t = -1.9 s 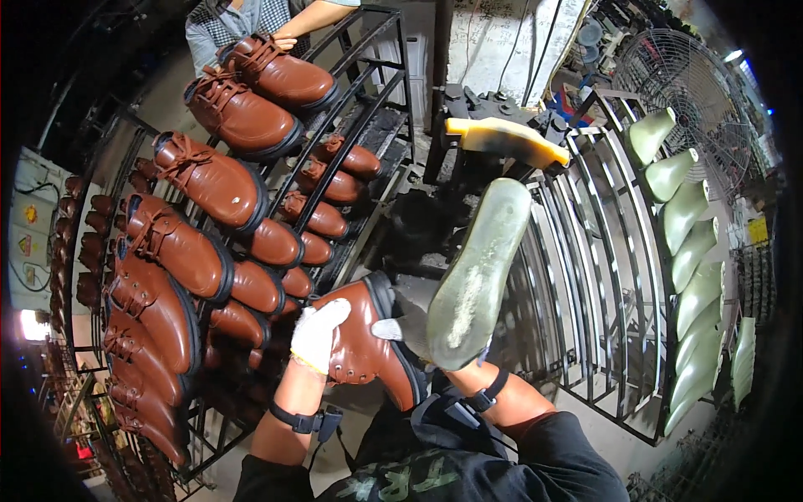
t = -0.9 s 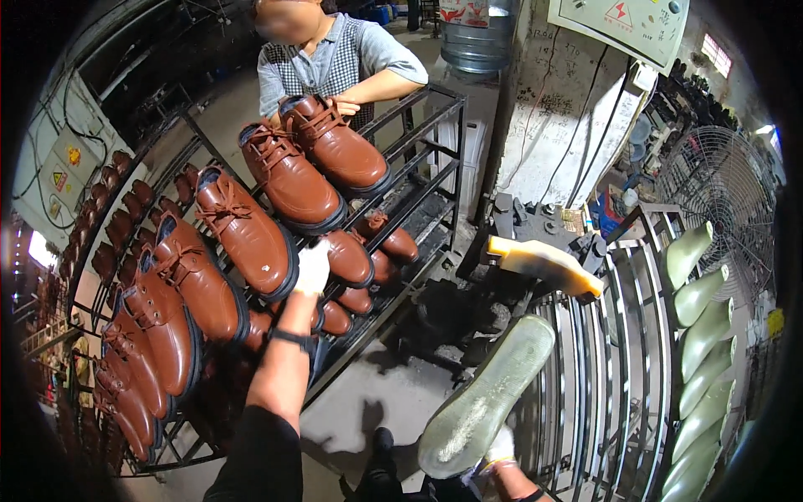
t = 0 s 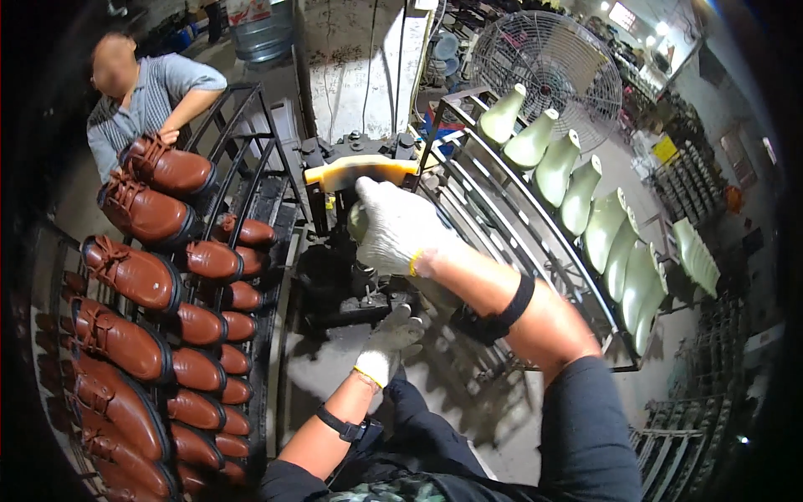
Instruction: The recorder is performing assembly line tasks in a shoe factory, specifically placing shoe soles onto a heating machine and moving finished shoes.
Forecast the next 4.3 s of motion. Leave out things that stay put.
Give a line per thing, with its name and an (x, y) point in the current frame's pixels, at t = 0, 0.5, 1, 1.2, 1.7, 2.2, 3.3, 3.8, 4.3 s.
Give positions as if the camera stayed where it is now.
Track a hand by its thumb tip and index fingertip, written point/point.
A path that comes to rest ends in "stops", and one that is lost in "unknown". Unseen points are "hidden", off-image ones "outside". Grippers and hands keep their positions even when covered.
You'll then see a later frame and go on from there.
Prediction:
brown leather shoe: (198, 324) (198, 324) (198, 324) (207, 334) (263, 365) (432, 293) (398, 300) (393, 286) (426, 360)
pale green shoe last: (391, 245) (470, 297) hidden hidden hidden hidden hidden hidden hidden
left hand: (411, 339)/(411, 316) (455, 361)/(443, 332) (238, 332)/(229, 334) (187, 316)/(177, 334) (265, 370)/(269, 374) (382, 370)/(373, 353) (348, 298)/(357, 280) (396, 329)/(401, 324) (404, 417)/(359, 372)
right hand: (372, 233)/(369, 199) (453, 318)/(469, 298) (508, 323)/(514, 319) (561, 319)/(562, 316) (348, 363)/(347, 311) (429, 267)/(450, 219) (391, 274)/(382, 249) (405, 310)/(398, 302) (417, 407)/(412, 401)

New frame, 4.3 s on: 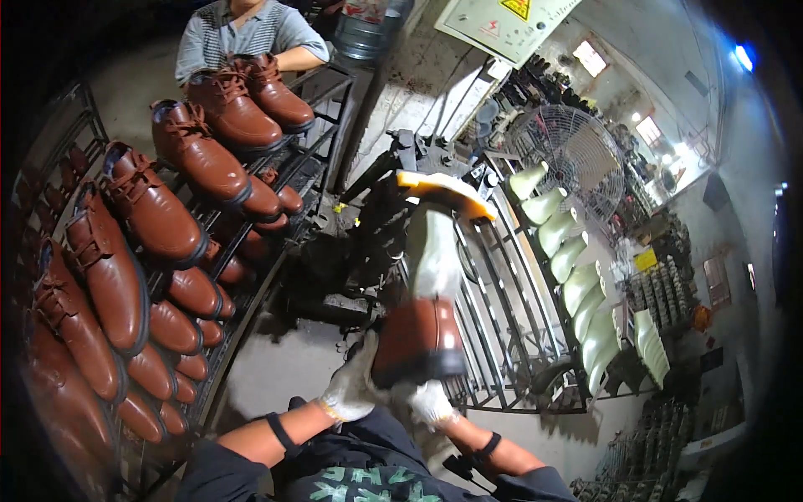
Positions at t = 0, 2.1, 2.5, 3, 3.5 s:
brown leather shoe: (418, 345) (229, 229) stops
brown leather shoe: (194, 291) (350, 348) (424, 340) (453, 247) (433, 240)
pale green shoe last: (434, 255) (530, 367) (547, 366) stops
left hand: (388, 390)/(363, 333) (342, 336)/(339, 317) (411, 323)/(414, 319) (350, 343)/(343, 335) (408, 243)/(403, 224)
right hand: (398, 386)/(394, 380) (516, 383)/(516, 382) (500, 353)/(490, 347) (457, 234)/(474, 211) (426, 238)/(444, 204)

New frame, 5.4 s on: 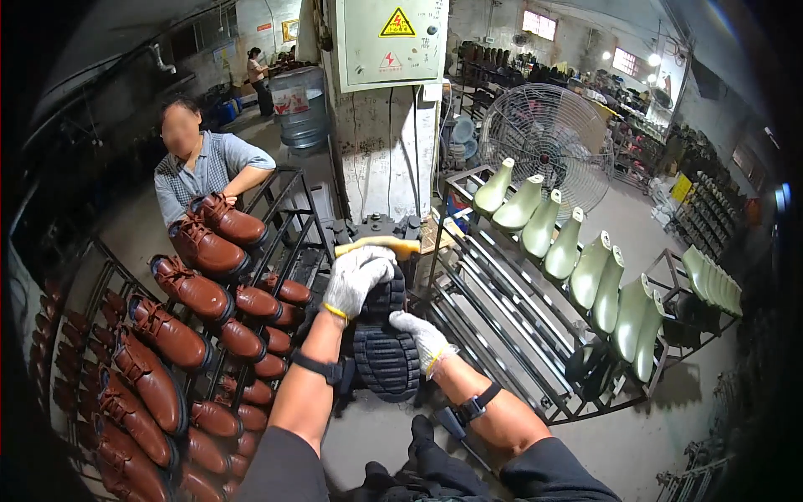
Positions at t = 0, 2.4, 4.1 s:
brown leather shoe: (385, 333) (221, 378) (221, 378)
brown leather shoe: (216, 420) (272, 444) (390, 317)
left hand: (384, 272)/(390, 265) (276, 438)/(306, 428) (354, 323)/(367, 302)
right hand: (391, 323)/(377, 324) (457, 374)/(453, 368) (386, 301)/(383, 295)

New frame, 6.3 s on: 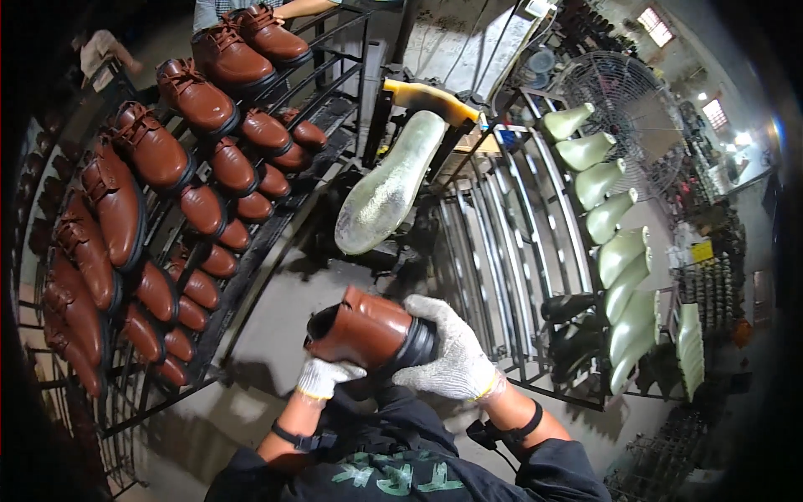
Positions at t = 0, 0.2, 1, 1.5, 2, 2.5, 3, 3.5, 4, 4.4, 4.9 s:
brown leather shoe: (371, 336) (348, 372) (186, 250) stops
brown leather shoe: (156, 291) (156, 291) (171, 290) (182, 323) (305, 331) (415, 288) (487, 197) (457, 154) (447, 163) (429, 160) (426, 187)
pale green shoe last: (389, 186) (389, 186) (389, 186) (399, 183) (482, 248) (556, 292) (572, 273) stops
left hand: (356, 360)/(359, 337) (352, 390)/(333, 359) (159, 261)/(141, 266) (163, 328)/(173, 317) (287, 334)/(287, 322) (383, 283)/(384, 275) (418, 288)/(413, 272) (326, 249)/(330, 241) (416, 168)/(418, 153) (396, 178)/(399, 159) (401, 209)/(419, 212)
right hand: (395, 374)/(410, 304) (353, 354)/(355, 336) (404, 334)/(408, 334) (413, 154)/(453, 129) (479, 262)/(472, 253) (552, 286)/(553, 285) (479, 193)/(507, 168) (451, 149)/(489, 124) (442, 153)/(459, 131) (422, 174)/(421, 160) (422, 215)/(423, 202)

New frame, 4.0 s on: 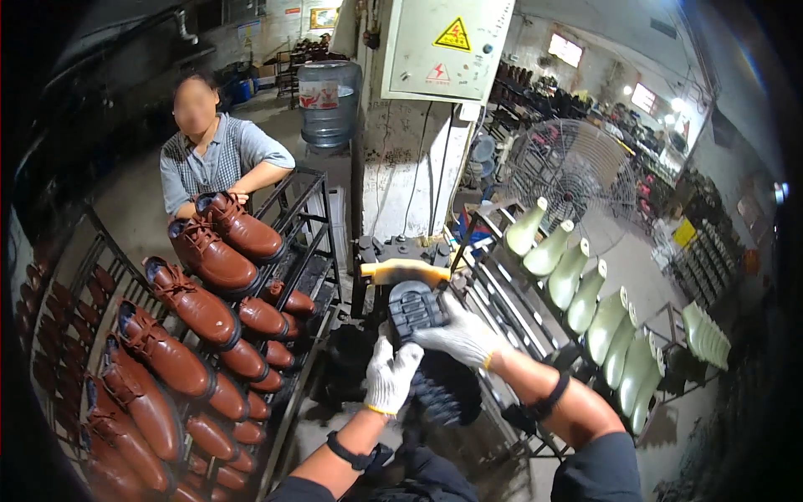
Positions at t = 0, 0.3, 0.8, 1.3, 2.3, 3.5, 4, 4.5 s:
brown leather shoe: (427, 351) (414, 336) (417, 372) (419, 378) (317, 493) outside hidden hidden
left hand: (399, 343)/(397, 327) (385, 358)/(381, 336) (396, 382)/(412, 377) (409, 404)/(395, 384) outside/(315, 498) (216, 498)/(202, 496) (183, 463)/(178, 450) (220, 497)/(225, 484)
right hand: (419, 336)/(428, 302) (407, 356)/(402, 337) (416, 384)/(413, 370) (422, 393)/(414, 386) (366, 482)/(346, 479) (198, 407)/(195, 397) (208, 410)/(201, 409) (452, 425)/(450, 423)

